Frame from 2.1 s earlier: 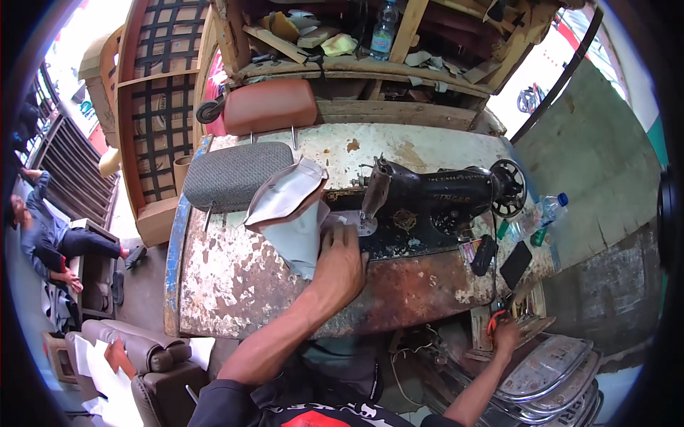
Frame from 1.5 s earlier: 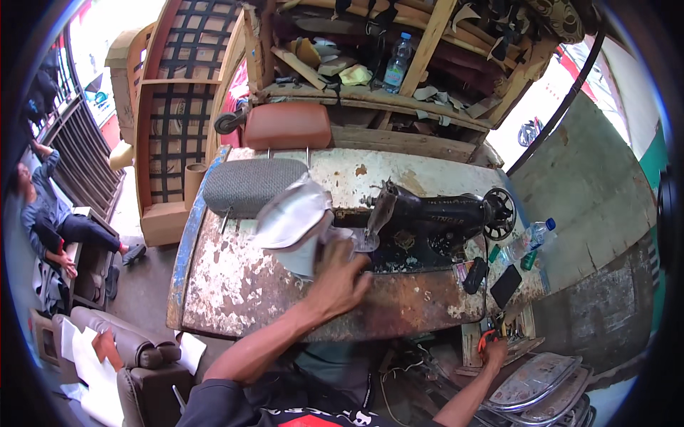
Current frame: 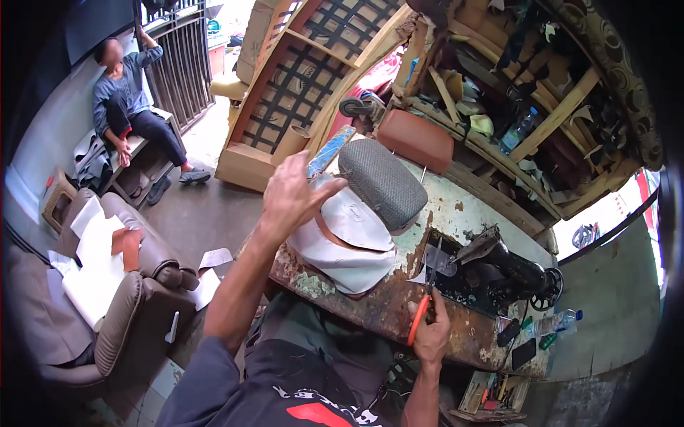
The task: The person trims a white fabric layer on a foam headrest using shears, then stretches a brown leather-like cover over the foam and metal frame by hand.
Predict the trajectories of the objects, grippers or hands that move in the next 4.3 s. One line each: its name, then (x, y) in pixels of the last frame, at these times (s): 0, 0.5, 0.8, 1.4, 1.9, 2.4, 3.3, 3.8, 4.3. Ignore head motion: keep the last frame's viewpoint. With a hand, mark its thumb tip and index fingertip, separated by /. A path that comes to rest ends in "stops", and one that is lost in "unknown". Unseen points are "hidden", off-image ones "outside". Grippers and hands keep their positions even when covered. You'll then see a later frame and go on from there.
brown leather-like headrest cover with white lining: (344, 241) (333, 292) (336, 313) (336, 320) (343, 271) (347, 266) (326, 281) (327, 284) (316, 314)
orange-handled shears: (425, 302) (426, 295) (418, 303) (421, 311) (449, 308) (431, 289) (420, 330) (423, 332) (409, 332)
left hand: (333, 182)/(301, 148) (354, 230)/(356, 222) (366, 269)/(368, 252) (366, 270)/(366, 238) (276, 224)/(272, 218) (283, 271)/(275, 249) (393, 291)/(396, 279) (388, 295)/(394, 284) (344, 372)/(363, 367)
right hand: (408, 306)/(427, 289) (411, 312)/(443, 283) (405, 325)/(435, 293) (410, 328)/(429, 305) (407, 315)/(428, 302) (408, 279)/(428, 276) (392, 335)/(422, 322) (403, 335)/(426, 329) (379, 341)/(392, 332)

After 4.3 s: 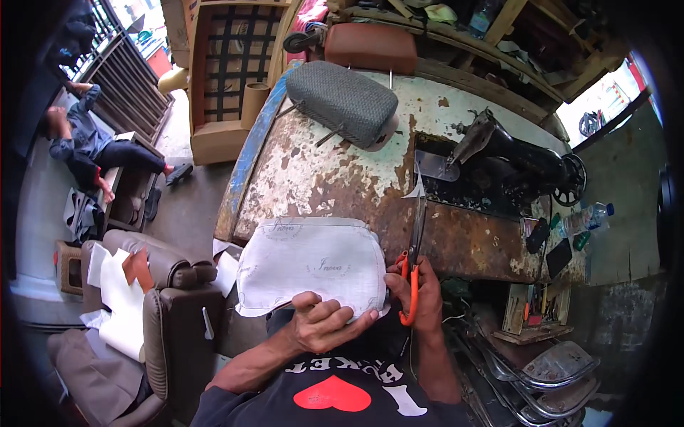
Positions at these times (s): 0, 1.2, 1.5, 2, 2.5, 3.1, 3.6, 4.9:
brown leather-like headrest cover with white lining: (311, 267) (385, 216) (386, 223) (389, 239) (406, 231) (430, 227) (430, 227) (415, 233)
orange-handled shears: (411, 262) (481, 238) (480, 244) (491, 249) (498, 232) (513, 259) (397, 289) (379, 319)
left hand: (354, 324)/(370, 315) (209, 263)/(199, 258) (277, 206)/(272, 185) (325, 175)/(325, 178) (341, 177)/(342, 166) (393, 216)/(391, 206) (380, 220)/(380, 212) (333, 263)/(331, 256)
right hand: (384, 279)/(398, 263) (457, 236)/(460, 227) (457, 248)/(464, 236) (461, 255)/(472, 246) (474, 239)/(489, 227) (488, 256)/(500, 247) (384, 305)/(387, 292) (364, 334)/(371, 321)

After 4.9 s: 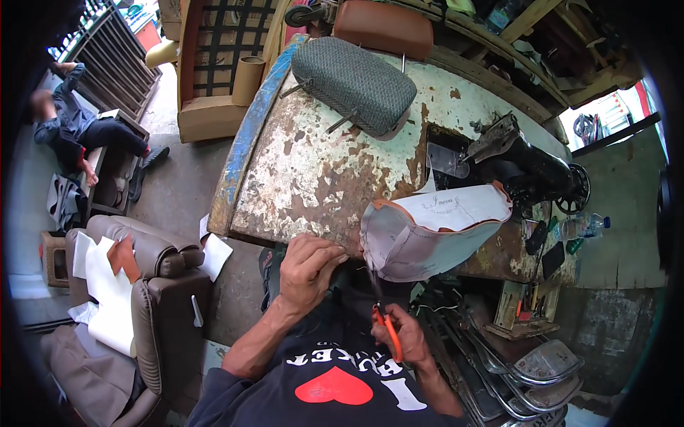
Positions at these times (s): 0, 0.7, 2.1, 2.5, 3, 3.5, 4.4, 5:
brown leather-like headrest cover with white lining: (430, 232) (414, 213) (398, 260) (350, 255) (348, 208) (379, 202) (390, 250) (354, 335)
orange-handled shears: (383, 314) (394, 300) (507, 235) (457, 256) (465, 232) (479, 245) stops
left hand: (341, 258)/(340, 252) (324, 237)/(321, 226) (400, 241)/(404, 139) (417, 196)/(406, 180) (388, 135)/(368, 130) (330, 185)/(313, 173) (352, 241)/(364, 220) (351, 327)/(397, 305)
right hand: (368, 329)/(374, 315) (380, 318)/(386, 302) (464, 233)/(481, 209) (419, 253)/(433, 232) (459, 245)/(480, 238) (433, 217)/(437, 203) (439, 234)/(437, 218) (327, 294)/(311, 297)

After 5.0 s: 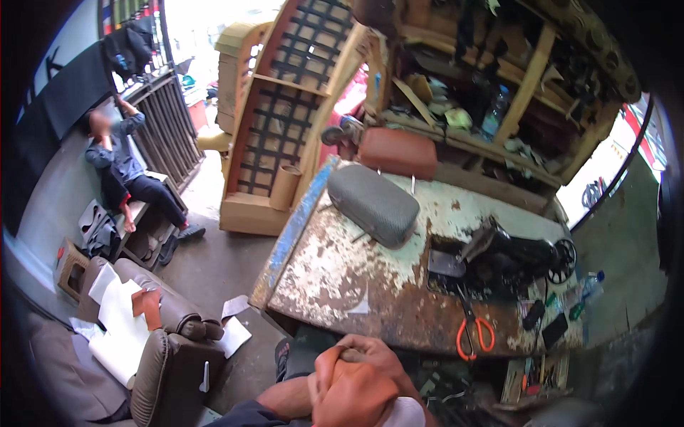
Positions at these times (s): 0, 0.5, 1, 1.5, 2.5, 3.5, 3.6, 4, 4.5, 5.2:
brown leather-like headrest cover with white lining: (361, 393) (353, 336) (329, 310) (334, 316) (332, 295) (315, 296) (322, 304) (332, 333) (347, 325) (350, 285)
left hand: (359, 383)/(399, 368) (310, 316)/(332, 284) (312, 323)/(310, 279) (334, 310)/(324, 282) (303, 278)/(310, 264) (341, 277)/(329, 256) (335, 277)/(324, 258) (350, 320)/(348, 289) (360, 326)/(357, 292) (301, 305)/(338, 272)
right hand: (343, 356)/(330, 357) (433, 421)/(403, 350) (386, 329)/(397, 308) (396, 367)/(391, 331) (372, 332)/(386, 322) (334, 374)/(337, 351) (369, 353)/(368, 335) (387, 298)/(378, 303) (413, 287)/(403, 283) (405, 301)/(410, 287)

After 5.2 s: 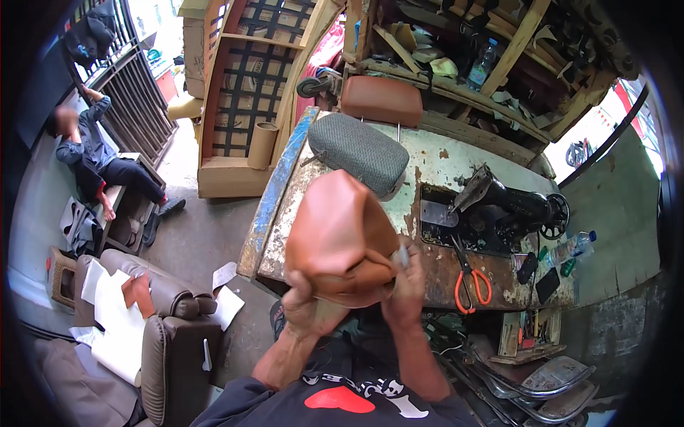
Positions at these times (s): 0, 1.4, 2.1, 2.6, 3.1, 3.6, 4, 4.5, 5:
brown leather-like headrest cover with white lining: (341, 241) (335, 344) (381, 319) (375, 322) (395, 326) (407, 307) (396, 293) (399, 286) (400, 285)
orange-handled shears: (469, 276) (469, 276) (469, 276) (469, 276) (469, 276) (464, 278) (464, 297) (403, 350) (401, 353)
left hand: (293, 270)/(327, 229) (347, 287)/(319, 304) (368, 321)/(377, 313) (376, 294)/(369, 299) (402, 310)/(402, 299) (402, 293)/(400, 291) (382, 285)/(377, 284) stops
right hand: (399, 254)/(402, 239) (389, 340)/(368, 324) (393, 335)/(398, 309) (401, 316)/(409, 306) (420, 297)/(427, 292) (460, 298)/(473, 275) (458, 321)/(464, 293) (421, 365)/(377, 339) (421, 361)/(373, 344)

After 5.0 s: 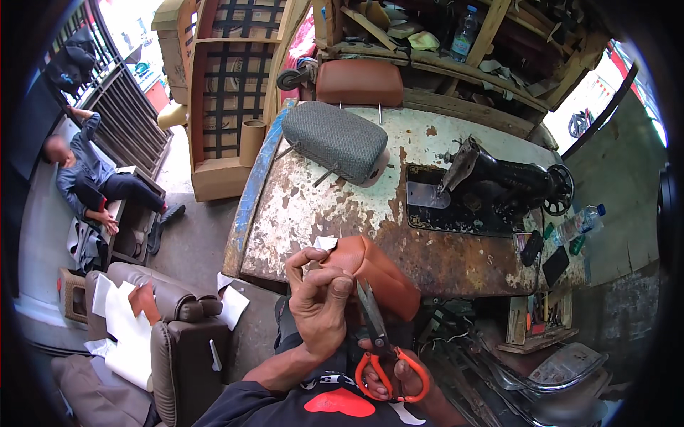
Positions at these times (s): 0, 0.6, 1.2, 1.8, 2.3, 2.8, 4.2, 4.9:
brown leather-like headrest cover with white lining: (373, 278) (380, 284) (381, 286) (391, 321) (378, 337) (400, 353) (340, 369) (326, 426)
orange-handled shears: (384, 350) (382, 339) (385, 334) (483, 272) stops
grey fabric headrest with metal prongs: (335, 142) (335, 142) (335, 142) (335, 142) (335, 142) (342, 141) (345, 258) (345, 325)
left hand: (353, 280)/(350, 280) (370, 295)/(366, 296) (372, 299)/(369, 300) (385, 328)/(385, 317) (392, 254)/(391, 242) (322, 108)/(294, 108) (302, 176)/(315, 181) (333, 272)/(331, 272)
right hand: (403, 360)/(357, 340) (416, 343)/(355, 325) (414, 345)/(360, 347) (445, 290)/(463, 251) (409, 325)/(407, 312) (416, 342)/(420, 334) (385, 347)/(379, 342) (353, 422)/(349, 415)

